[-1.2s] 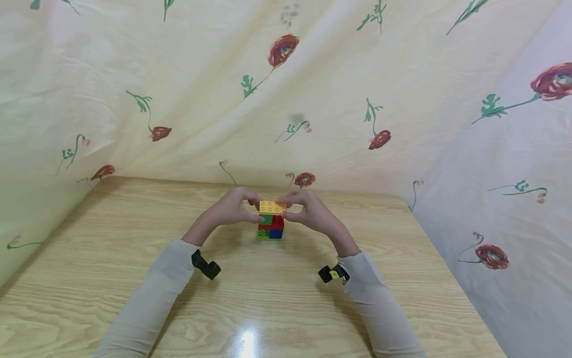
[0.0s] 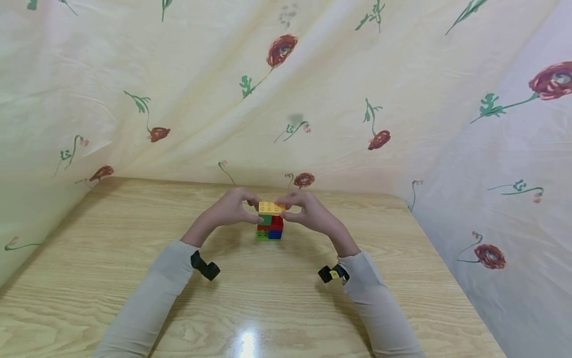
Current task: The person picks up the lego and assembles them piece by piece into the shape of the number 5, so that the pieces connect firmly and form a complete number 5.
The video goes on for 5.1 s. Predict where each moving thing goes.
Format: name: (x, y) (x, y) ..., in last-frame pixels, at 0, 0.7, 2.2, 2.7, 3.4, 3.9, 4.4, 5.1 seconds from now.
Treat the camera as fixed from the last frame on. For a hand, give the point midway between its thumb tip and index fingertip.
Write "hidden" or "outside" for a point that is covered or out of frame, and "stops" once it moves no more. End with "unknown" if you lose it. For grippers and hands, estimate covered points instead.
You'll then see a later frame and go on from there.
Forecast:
right hand: (287, 210) (286, 210) (287, 211) (287, 211) (287, 210) (288, 209) (290, 215) (290, 224)

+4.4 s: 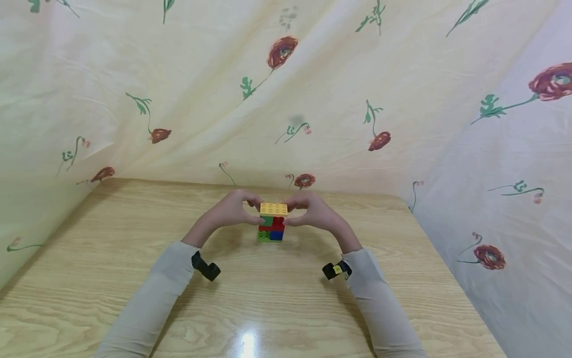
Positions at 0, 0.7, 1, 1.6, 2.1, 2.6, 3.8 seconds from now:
multicolored lego number 5: (272, 223) (272, 223) (272, 223) (271, 222) (271, 217) (270, 209) (269, 204)
left hand: (274, 217) (272, 217) (271, 217) (270, 215) (270, 206) (270, 198) (267, 193)

